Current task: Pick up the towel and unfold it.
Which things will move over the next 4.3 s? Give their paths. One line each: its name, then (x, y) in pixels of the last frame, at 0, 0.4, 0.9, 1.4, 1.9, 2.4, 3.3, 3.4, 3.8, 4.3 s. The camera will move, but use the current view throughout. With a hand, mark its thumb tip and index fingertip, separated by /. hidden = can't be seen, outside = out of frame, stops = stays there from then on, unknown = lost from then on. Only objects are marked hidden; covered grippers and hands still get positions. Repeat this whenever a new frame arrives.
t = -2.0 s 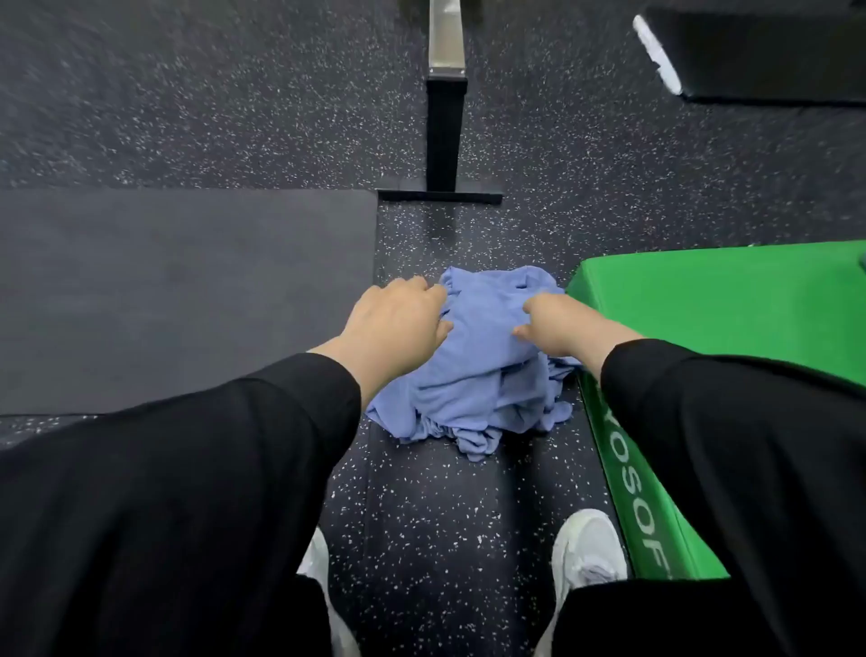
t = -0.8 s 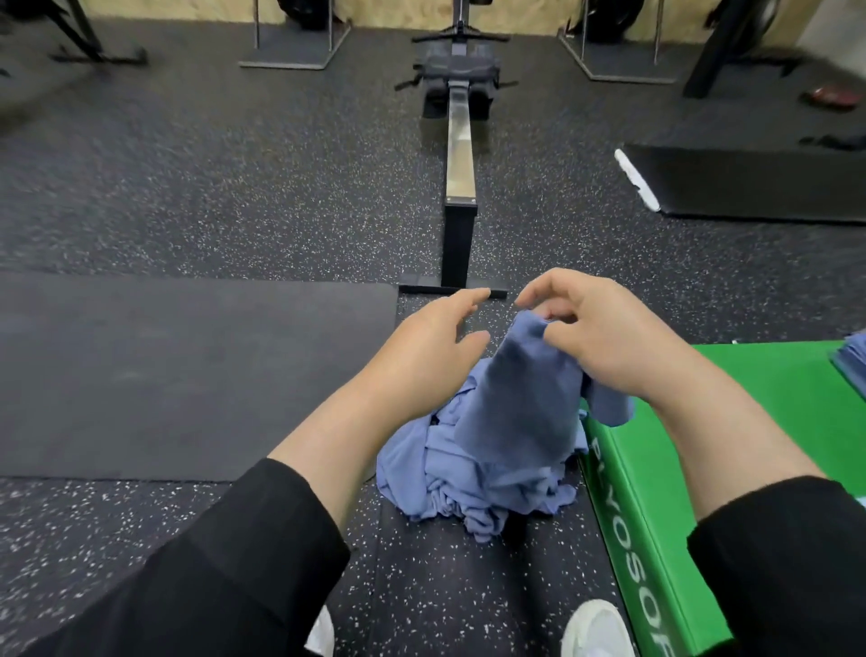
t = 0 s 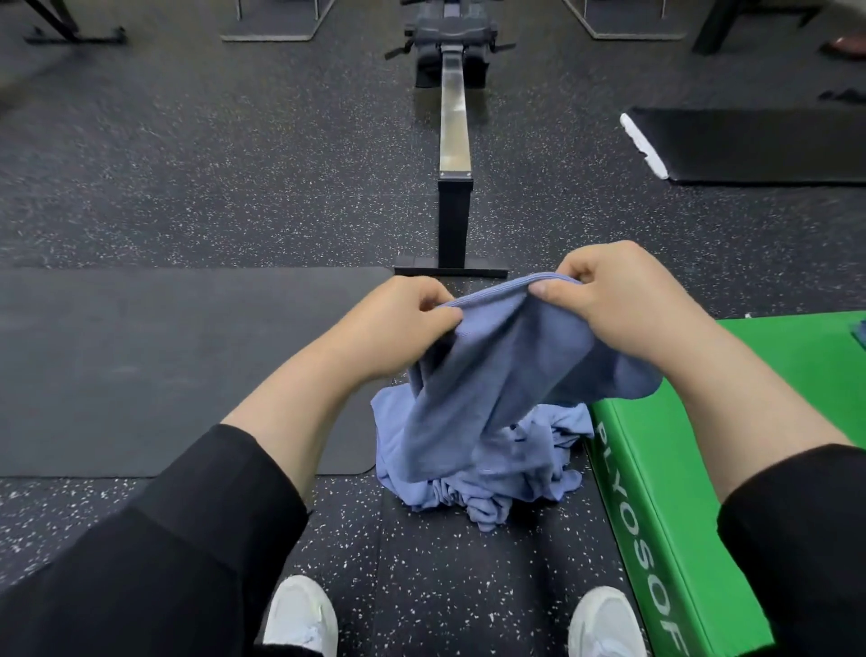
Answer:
blue towel: (507, 359) (493, 369) (512, 368) (507, 364) (494, 376) (488, 371) (481, 395) (478, 388) (466, 331) (461, 390)
left hand: (456, 311)/(455, 323) (489, 300)/(485, 308) (485, 313)/(477, 325) (469, 314)/(456, 331) (456, 314)/(449, 332) (435, 315)/(393, 332) (477, 313)/(480, 316) (459, 300)/(457, 311) (413, 270)/(417, 277) (464, 289)/(466, 253)
right hand: (531, 284)/(561, 305) (490, 311)/(492, 316) (492, 320)/(478, 282) (496, 315)/(492, 294) (504, 300)/(493, 275) (529, 284)/(526, 288) (483, 316)/(496, 304) (484, 314)/(497, 305) (513, 282)/(521, 305) (489, 312)/(456, 307)

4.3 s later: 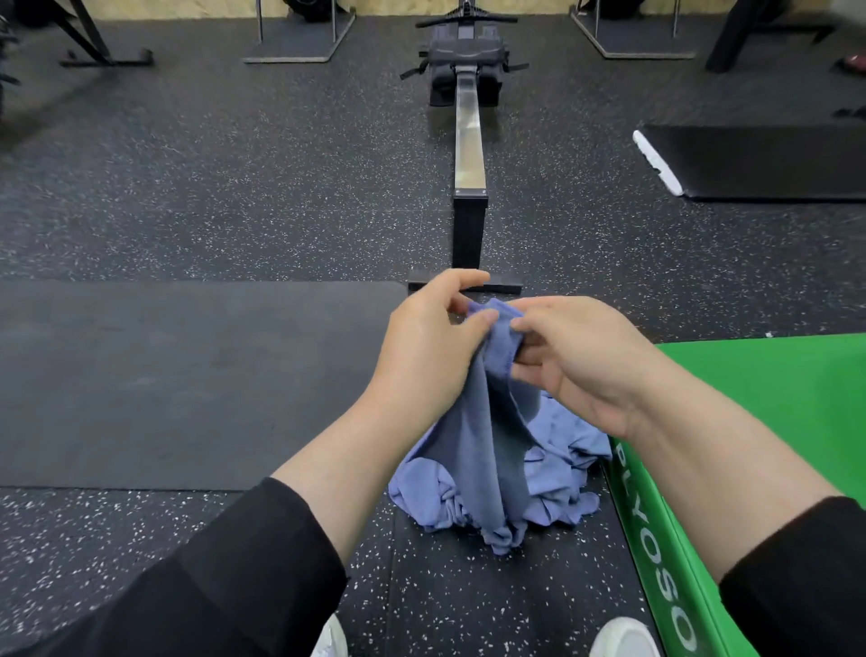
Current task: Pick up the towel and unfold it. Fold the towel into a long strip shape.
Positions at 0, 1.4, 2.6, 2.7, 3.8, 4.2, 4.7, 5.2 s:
blue towel: (483, 413) (499, 409) (479, 440) (479, 429) (490, 423) (479, 397) (484, 416) (487, 405)
left hand: (487, 311)/(490, 275) (496, 347)/(490, 357) (451, 367)/(435, 364) (424, 363)/(422, 354) (359, 362)/(358, 361) (320, 364)/(320, 363) (324, 373)/(367, 371) (364, 382)/(370, 380)
right hand: (512, 334)/(479, 328) (523, 332)/(510, 335) (536, 332)/(522, 333) (544, 327)/(531, 329) (611, 339)/(603, 343) (610, 332)/(601, 338) (608, 338)/(599, 340) (628, 332)/(618, 337)

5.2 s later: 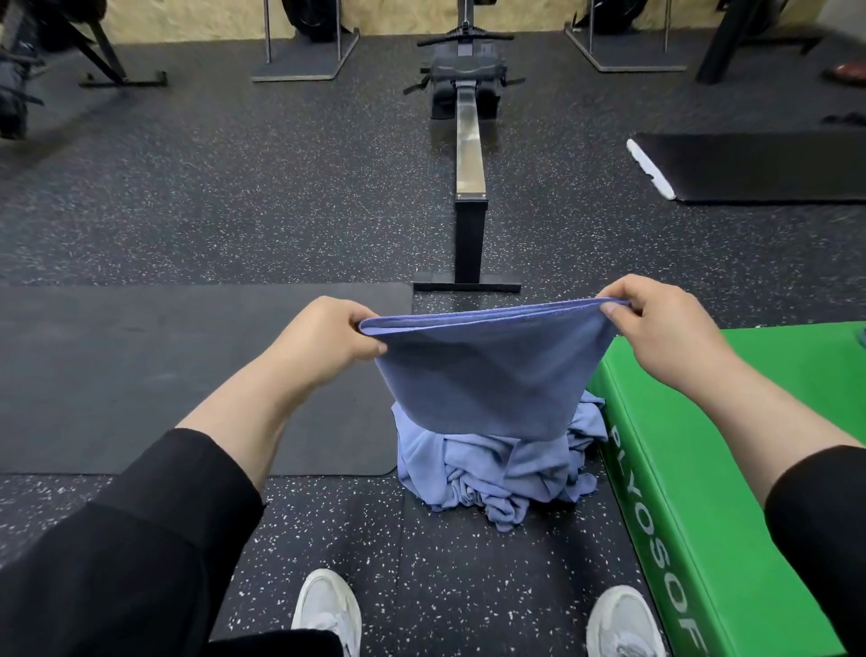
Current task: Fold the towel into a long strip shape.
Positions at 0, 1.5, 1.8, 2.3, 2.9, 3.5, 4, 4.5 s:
blue towel: (487, 368) (473, 396) (492, 365) (469, 340) (472, 341) (476, 383) (486, 361) (498, 351)
left hand: (381, 349)/(386, 348) (476, 357)/(466, 349) (393, 356)/(379, 367) (334, 288)/(341, 296) (353, 284)/(358, 299) (456, 299)/(455, 314) (487, 314)/(502, 308) (453, 318)/(465, 291)
right hand: (609, 304)/(600, 309) (484, 283)/(497, 304) (571, 268)/(569, 280) (603, 280)/(598, 288) (592, 300)/(577, 308) (508, 329)/(506, 336) (498, 311)/(486, 320) (523, 299)/(497, 300)

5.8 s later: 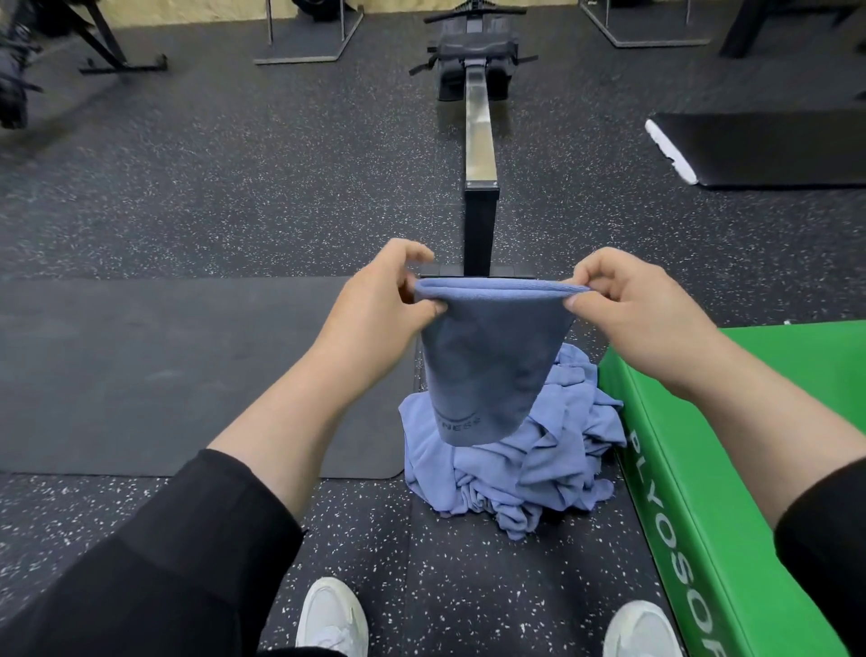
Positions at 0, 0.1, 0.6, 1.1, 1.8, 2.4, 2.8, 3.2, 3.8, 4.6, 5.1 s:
blue towel: (492, 355) (498, 352) (490, 363) (517, 376) (479, 362) (470, 574) (470, 574) (470, 574) (469, 561) (472, 449) (559, 316)
left hand: (439, 303)/(436, 276) (441, 291)/(447, 290) (481, 307)/(472, 283) (485, 323)/(462, 339) (459, 274)/(458, 331) (476, 306)/(482, 310) (480, 380)/(486, 384) (445, 490)/(437, 501) (450, 561)/(448, 552) (454, 433)/(422, 412) (566, 388)/(515, 323)
right hand: (569, 300)/(573, 298) (577, 293)/(575, 282) (525, 305)/(525, 311) (513, 311)/(521, 319) (503, 324)/(507, 345) (540, 301)/(520, 301) (513, 380)/(508, 380) (483, 520)/(486, 500) (489, 570)/(503, 551) (495, 436)/(508, 446) (594, 288)/(597, 297)

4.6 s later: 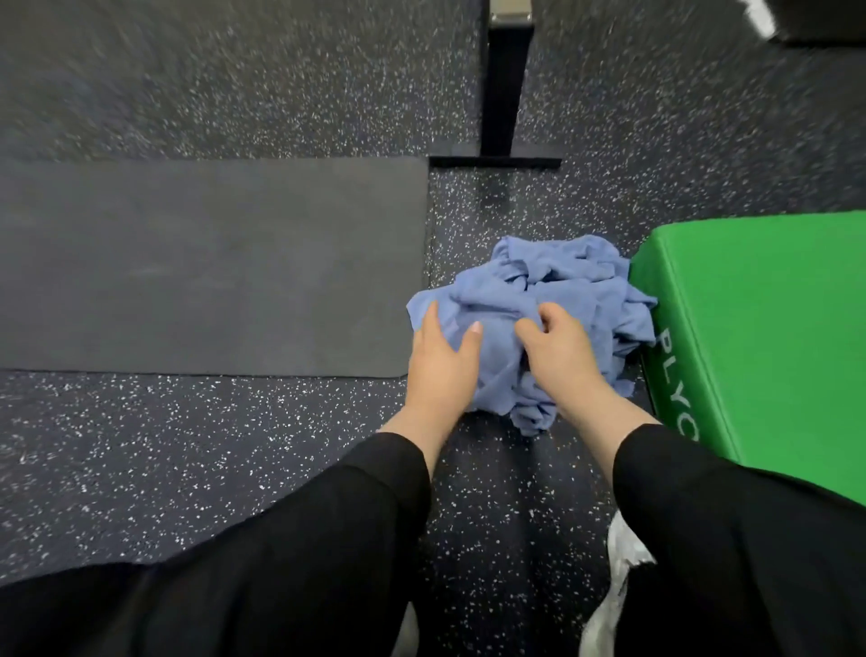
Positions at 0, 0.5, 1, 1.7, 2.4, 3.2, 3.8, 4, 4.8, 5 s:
blue towel: (501, 339) (723, 74) (642, 170) (569, 232) (560, 201) (615, 148) (606, 219) (612, 246) (589, 248) (571, 215)
left hand: (476, 323)/(438, 302) (675, 232)/(587, 153) (588, 96)/(588, 129) (451, 201)/(435, 211) (339, 86)/(319, 135) (588, 145)/(627, 129) (515, 191)/(527, 139) (522, 240)/(514, 218) (490, 194)/(457, 221) (497, 175)/(454, 199)
right hand: (523, 327)/(541, 337) (718, 90)/(730, 96) (635, 145)/(676, 133) (699, 79)/(685, 102) (755, 54)/(758, 115) (604, 145)/(552, 159) (618, 164)/(585, 170) (640, 155)/(602, 166) (654, 156)/(635, 173) (651, 149)/(644, 170)

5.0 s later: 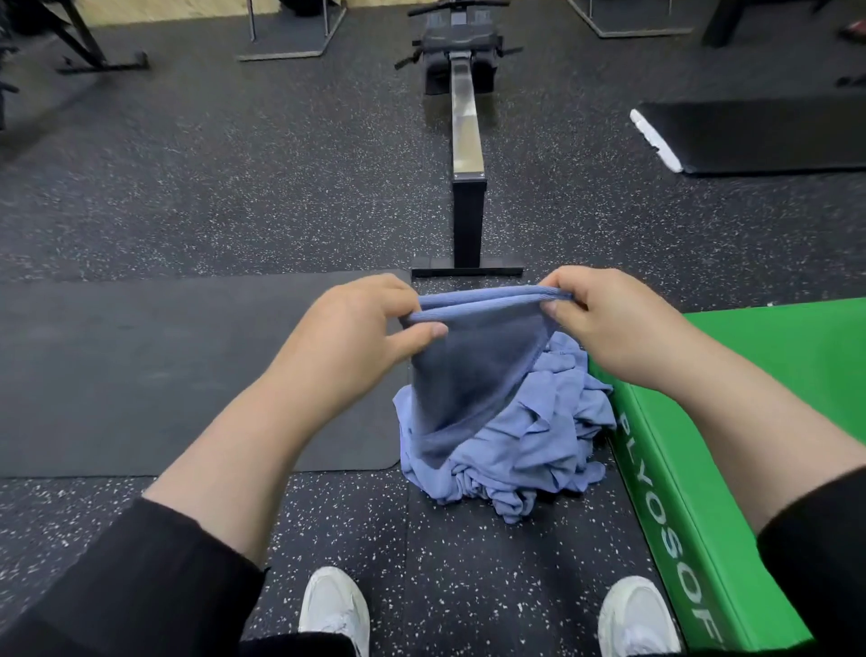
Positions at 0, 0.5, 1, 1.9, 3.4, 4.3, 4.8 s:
blue towel: (474, 363) (479, 342) (477, 356) (534, 302) (480, 387) (478, 272) (480, 378)
left hand: (440, 325)/(412, 341) (427, 294)/(392, 312) (467, 307)/(460, 273) (404, 442)/(384, 436) (443, 314)/(422, 328) (469, 298)/(487, 299) (469, 286)/(468, 290)
right hand: (544, 301)/(542, 314) (553, 262)/(540, 275) (501, 331)/(501, 286) (592, 162)/(584, 194) (492, 300)/(524, 326) (471, 278)/(459, 317) (484, 282)/(482, 272)

